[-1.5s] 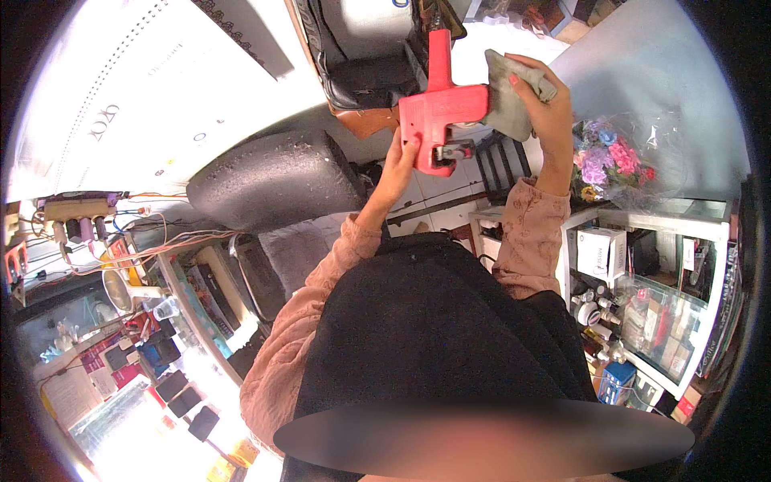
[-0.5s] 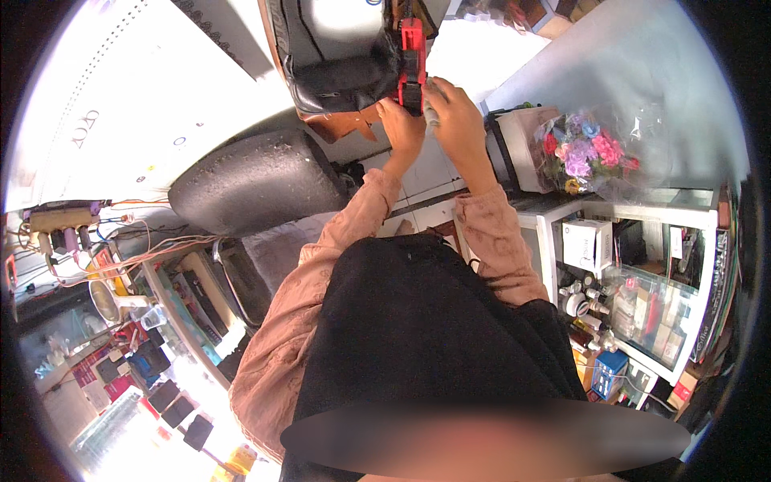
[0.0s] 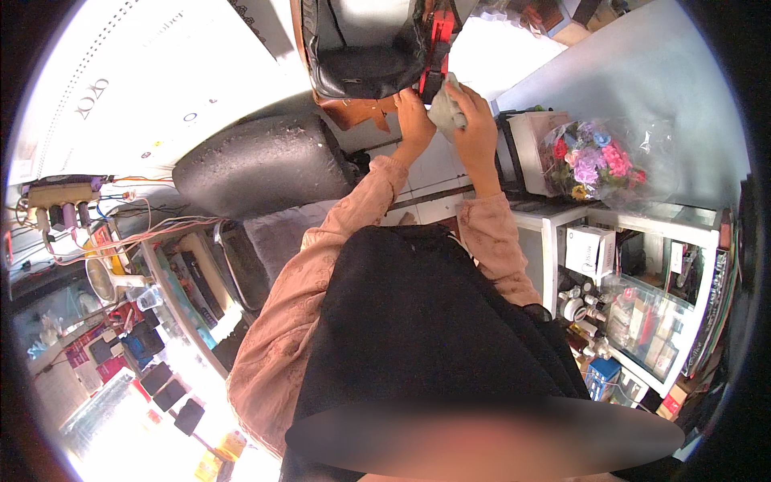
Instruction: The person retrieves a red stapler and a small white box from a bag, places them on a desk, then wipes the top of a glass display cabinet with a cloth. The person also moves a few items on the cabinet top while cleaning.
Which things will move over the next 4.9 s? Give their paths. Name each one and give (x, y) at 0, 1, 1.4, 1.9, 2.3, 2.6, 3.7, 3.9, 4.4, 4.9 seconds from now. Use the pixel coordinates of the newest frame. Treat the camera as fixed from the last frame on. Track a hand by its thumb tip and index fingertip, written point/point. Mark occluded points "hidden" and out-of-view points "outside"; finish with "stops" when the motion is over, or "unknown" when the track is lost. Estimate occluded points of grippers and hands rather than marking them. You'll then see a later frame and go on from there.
gray cleaning cloth: (446, 106) (441, 98) (364, 58) (450, 91) (492, 106) (457, 73) (372, 143) (372, 156) (378, 136) (384, 133)
black zippered shoulder bag: (364, 70) (364, 70) (364, 70) (364, 70) (382, 64) (371, 59) (367, 65) (365, 66) (366, 67) (380, 71)
left hand: (432, 101)/(412, 82) (367, 159)/(372, 147) (341, 91)/(366, 83) (358, 106)/(338, 97) (380, 57)/(363, 54) (367, 31)/(353, 30) (350, 30)/(345, 23) (352, 30)/(347, 23) (352, 29)/(347, 21) (356, 55)/(371, 47)
right hand: (459, 117)/(452, 86) (431, 117)/(437, 85) (373, 78)/(348, 53) (468, 104)/(470, 86) (504, 114)/(510, 101) (443, 92)/(464, 69) (386, 164)/(364, 149) (397, 168)/(368, 149) (385, 132)/(383, 80) (386, 135)/(386, 91)

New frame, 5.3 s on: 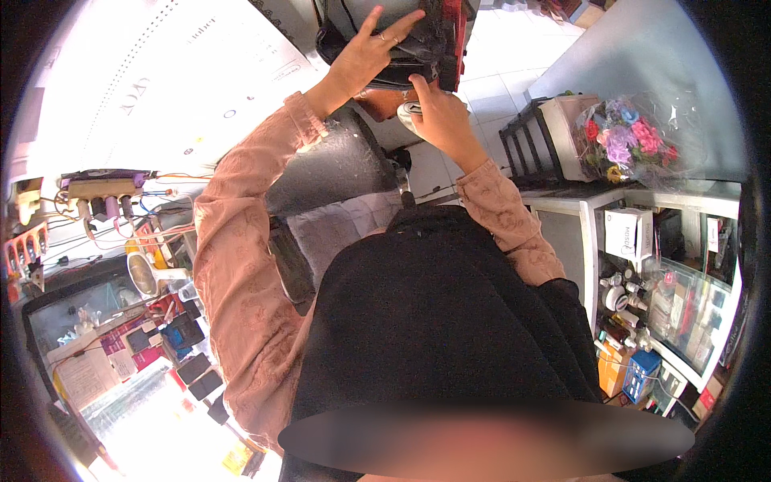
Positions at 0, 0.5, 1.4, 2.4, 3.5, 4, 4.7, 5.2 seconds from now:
gray cleaning cloth: (408, 114) (407, 110) (407, 120) (380, 129) (378, 114) (382, 111) (387, 101) (371, 88)
black zippered shoulder bag: (398, 58) (390, 59) (378, 66) (390, 59) (389, 52) (397, 51) (404, 50) (381, 54)
left hand: (376, 46)/(389, 34) (362, 46)/(366, 46) (339, 47)/(362, 42) (364, 87)/(363, 98) (371, 81)/(347, 59) (371, 78)/(361, 62) (366, 55)/(357, 53) (352, 51)/(342, 48)
right hand: (416, 111)/(413, 78) (413, 109)/(411, 76) (412, 117)/(400, 85) (383, 82)/(374, 77) (363, 65)/(366, 52) (371, 59)/(374, 54) (387, 53)/(387, 50) (369, 54)/(377, 45)

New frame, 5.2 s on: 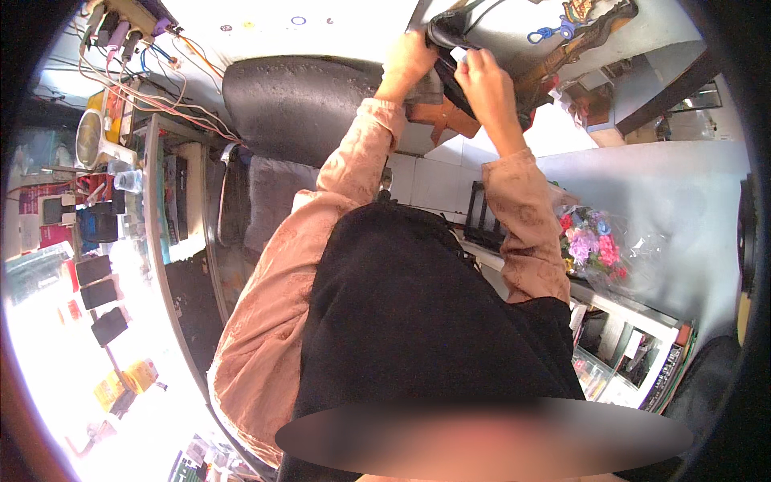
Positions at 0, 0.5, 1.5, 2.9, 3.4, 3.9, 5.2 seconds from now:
gray cleaning cloth: (424, 87) (425, 108) (413, 148) (432, 156) (430, 158) (368, 62) (421, 67)
black zippered shoulder bag: (470, 70) (474, 82) (486, 83) (486, 83) (486, 83) (481, 81) (486, 77)
slim white and blue box: (459, 54) (506, 72) (488, 104) (474, 114) (461, 125) (521, 125) hidden
left hand: (433, 48)/(425, 38) (451, 65)/(428, 46) (425, 99)/(426, 89) (440, 102)/(441, 95) (450, 113)/(447, 109) (441, 68)/(441, 54) (455, 41)/(451, 30)
right hand: (461, 63)/(471, 61) (529, 75)/(530, 66) (536, 122)/(525, 112) (502, 148)/(512, 129) (470, 150)/(481, 130) (501, 125)/(512, 115) (457, 64)/(457, 67)

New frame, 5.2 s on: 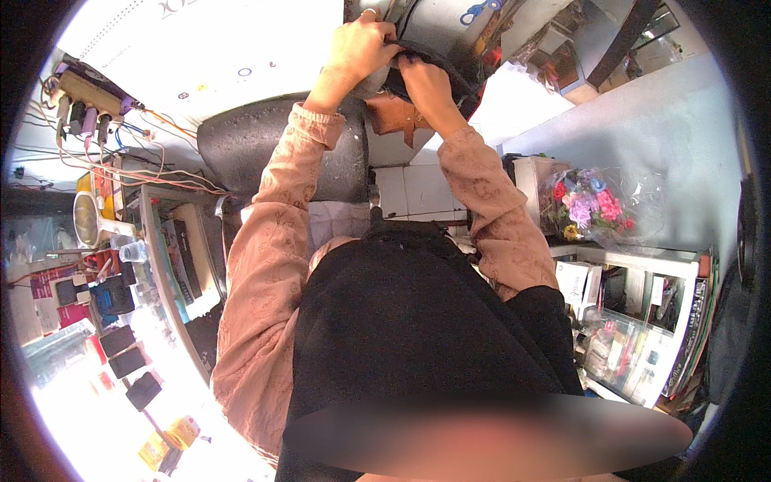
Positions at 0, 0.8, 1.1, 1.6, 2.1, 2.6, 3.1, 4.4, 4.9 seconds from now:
gray cleaning cloth: (371, 82) (349, 116) (342, 167) (390, 172) (402, 173) (412, 174) (419, 175) (446, 207) (444, 201)
left hand: (396, 48)/(388, 38) (360, 70)/(349, 62) (348, 124)/(341, 124) (377, 149)/(385, 148) (376, 120)/(378, 99) (365, 124)/(370, 110) (372, 125)/(376, 107) (374, 123)/(380, 100) (370, 125)/(366, 101)
right hand: (406, 68)/(407, 71) (410, 103)/(407, 83) (434, 96)/(420, 76) (385, 181)/(388, 150) (401, 129)/(386, 110) (412, 130)/(403, 116) (423, 187)/(410, 170) (454, 209)/(458, 195) (447, 212)/(456, 193)

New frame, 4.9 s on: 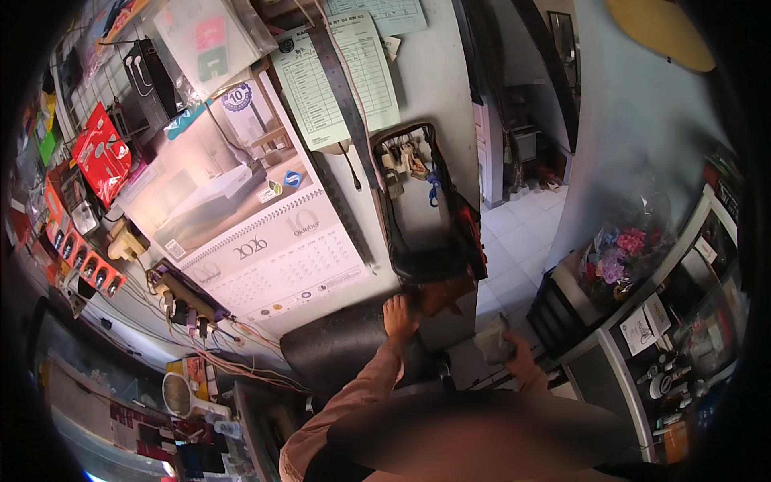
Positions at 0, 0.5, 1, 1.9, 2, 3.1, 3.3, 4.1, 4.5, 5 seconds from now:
gray cleaning cloth: (494, 343) (549, 340) (547, 350) (484, 379) (480, 383) outside outside outside outside hidden
left hand: (416, 312)/(405, 295) (456, 348)/(451, 333) (533, 357)/(534, 351) (474, 397)/(460, 384) (467, 403)/(452, 391) outside outside outside outside unknown
right hand: (500, 350)/(502, 332) (564, 341)/(552, 333) (568, 356)/(558, 345) (488, 369)/(481, 364) (483, 374)/(476, 369) outside outside outside outside outside

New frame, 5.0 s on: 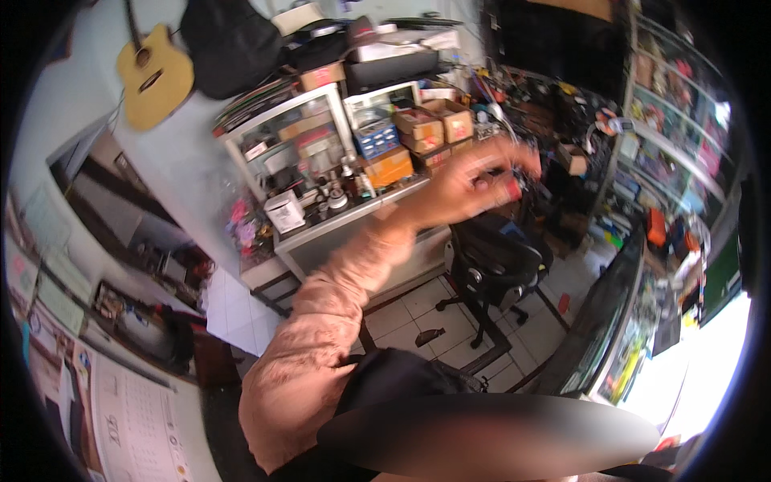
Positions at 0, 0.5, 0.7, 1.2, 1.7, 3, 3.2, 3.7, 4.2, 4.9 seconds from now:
gray cleaning cloth: hidden hidden hidden (574, 446) (565, 440) (633, 333) (620, 363) (605, 391) (624, 346) (562, 287)
black mesh-back swivel chair: (494, 259) (494, 259) (494, 259) (494, 259) (494, 259) (494, 259) (494, 259) (494, 250) (497, 250) (496, 242)
left hand: (517, 215)/(531, 194) outside outside (468, 479)/(492, 479) (406, 467)/(414, 471) (504, 256)/(513, 240) (514, 242)/(519, 231) (516, 248)/(519, 240) (521, 252)/(515, 240) (521, 248)/(513, 244)
right hand: (573, 424)/(592, 430) (583, 411)/(604, 414) (582, 417)/(602, 420) (561, 446)/(585, 447) (552, 449)/(576, 443) (631, 347)/(636, 331) (616, 376)/(624, 358) (596, 397)/(617, 390) (615, 352)/(630, 344) (560, 290)/(558, 279)

